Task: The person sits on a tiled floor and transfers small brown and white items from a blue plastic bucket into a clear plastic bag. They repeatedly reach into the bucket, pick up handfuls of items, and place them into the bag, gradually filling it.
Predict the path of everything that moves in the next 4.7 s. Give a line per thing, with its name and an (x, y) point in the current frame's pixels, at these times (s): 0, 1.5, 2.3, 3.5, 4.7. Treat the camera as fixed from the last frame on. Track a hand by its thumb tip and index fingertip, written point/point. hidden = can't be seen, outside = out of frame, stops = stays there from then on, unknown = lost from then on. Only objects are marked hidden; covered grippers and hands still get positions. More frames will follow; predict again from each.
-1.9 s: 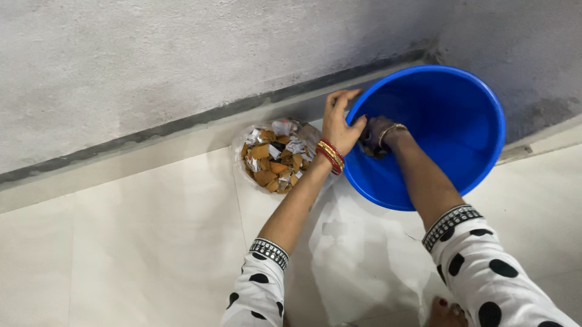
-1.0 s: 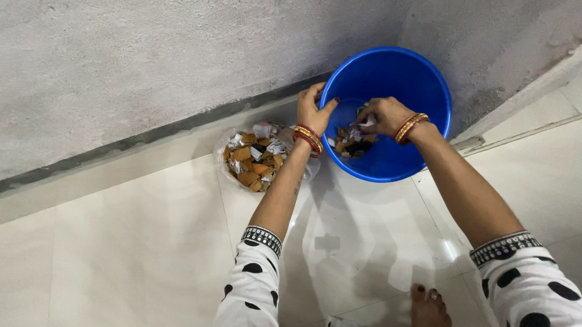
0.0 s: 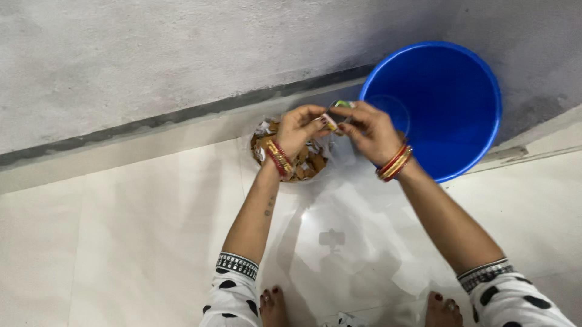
handful of green and white wrapper scraps: (336, 116) (289, 141) (289, 141) (289, 141) hidden
left hand: (321, 120)/(325, 110) (354, 108)/(353, 86) (408, 131)/(414, 123) (371, 136)/(362, 130) (365, 113)/(371, 105)
right hand: (342, 129)/(332, 109) (371, 117)/(371, 93) (446, 114)/(440, 105) (469, 110)/(467, 102) (398, 110)/(391, 101)

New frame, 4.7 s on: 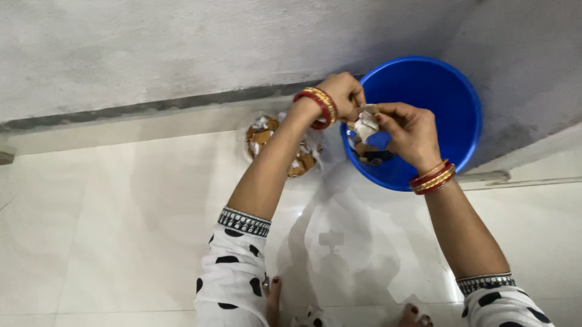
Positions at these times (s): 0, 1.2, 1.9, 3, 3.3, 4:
handful of white paper scraps: (366, 124) (286, 131) hidden hidden hidden hidden
left hand: (350, 117)/(357, 111) (290, 119)/(292, 102) (366, 109)/(356, 75) (374, 103)/(386, 77) (375, 97)/(392, 78) (379, 92)/(386, 61)
right hand: (378, 116)/(373, 108) (296, 141)/(288, 125) (404, 136)/(398, 123) (351, 133)/(354, 107) (353, 124)/(355, 109) (387, 133)/(381, 124)

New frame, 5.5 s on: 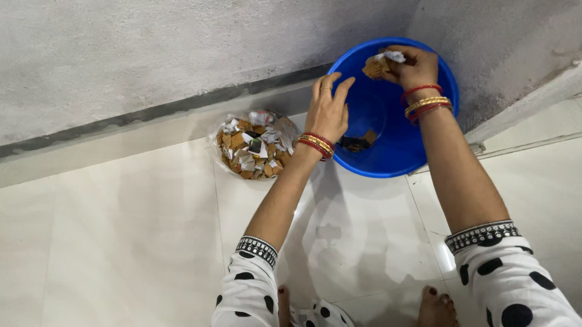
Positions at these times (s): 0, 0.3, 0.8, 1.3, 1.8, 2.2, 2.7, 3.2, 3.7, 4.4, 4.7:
handful of brown cardboard and white paper scraps: (382, 64) (376, 72) (366, 92) (364, 101) (364, 102) (347, 98) (265, 118) (255, 138) hidden hidden hidden
left hand: (343, 105)/(350, 78) (343, 108)/(349, 80) (363, 104)/(352, 71) (356, 105)/(356, 78) (354, 105)/(359, 82) (340, 99)/(339, 81) (251, 111)/(251, 101) (246, 138)/(248, 130) (261, 167)/(253, 139) (264, 166)/(254, 133) (256, 172)/(246, 135)
right hand: (390, 59)/(386, 50) (383, 63)/(380, 56) (371, 89)/(369, 66) (375, 101)/(372, 77) (383, 88)/(371, 87) (356, 101)/(354, 89) (282, 123)/(276, 111) (269, 139)/(261, 129) (266, 166)/(264, 141) (263, 166)/(268, 135) (265, 169)/(265, 140)

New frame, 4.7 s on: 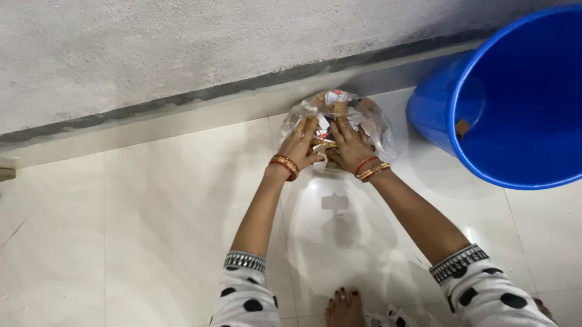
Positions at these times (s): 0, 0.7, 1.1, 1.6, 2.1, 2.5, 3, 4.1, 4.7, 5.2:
clear plastic bag of scraps: (336, 130) (329, 129) (329, 128) (325, 131) (322, 131) (320, 128) (321, 128) (326, 130) (325, 131) (337, 133)
left hand: (321, 160)/(314, 117) (296, 152)/(296, 149) (315, 159)/(312, 151) (356, 151)/(353, 125) (338, 154)/(344, 131) (290, 168)/(288, 158) (284, 154)/(284, 156) (286, 142)/(280, 144) (286, 142)/(290, 124) (317, 135)/(318, 137)
right hand: (329, 156)/(333, 124) (321, 155)/(307, 146) (360, 144)/(372, 115) (369, 136)/(364, 121) (362, 139)/(368, 119) (315, 155)/(303, 146) (303, 159)/(297, 157) (298, 148)/(290, 129) (312, 157)/(299, 136) (364, 123)/(355, 118)

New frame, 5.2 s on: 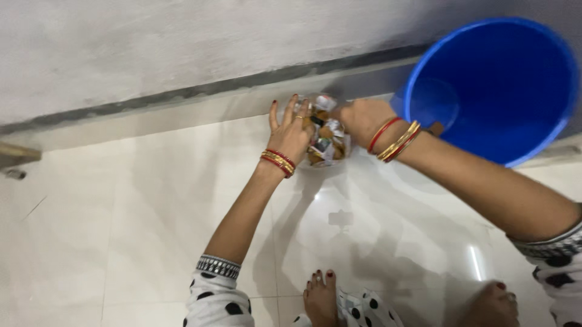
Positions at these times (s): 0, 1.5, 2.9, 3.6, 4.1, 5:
handful of brown and black scraps: hidden hidden (496, 121) (329, 134) (328, 132) hidden
clear plastic bag of scraps: (323, 133) (331, 145) stops
left hand: (302, 134)/(304, 137) (438, 150)/(429, 146) (480, 122)/(474, 111) (313, 135)/(325, 126) (316, 141)/(324, 127) (375, 131)/(385, 113)
right hand: (343, 123)/(336, 118) (533, 117)/(521, 98) (525, 124)/(514, 112) (340, 142)/(332, 131) (340, 147)/(333, 130) (388, 147)/(379, 134)

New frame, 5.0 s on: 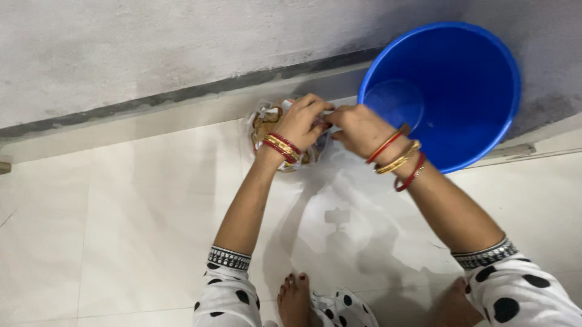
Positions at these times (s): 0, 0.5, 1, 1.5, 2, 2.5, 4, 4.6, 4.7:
small handful of brown and white scraps: hidden hidden hidden hidden hidden (424, 96) (296, 103) (292, 119) (294, 122)
left hand: (324, 124)/(332, 106) (409, 93)/(411, 83) (382, 127)/(377, 124) (389, 127)/(382, 126) (398, 118)/(392, 116) (411, 88)/(410, 87) (285, 103)/(290, 82) (284, 120)/(294, 104) (286, 120)/(296, 105)
right hand: (335, 138)/(326, 126) (424, 105)/(426, 102) (411, 133)/(418, 119) (408, 139)/(411, 130) (418, 133)/(416, 126) (434, 91)/(428, 87) (303, 105)/(298, 88) (294, 132)/(291, 120) (294, 130)/(291, 119)

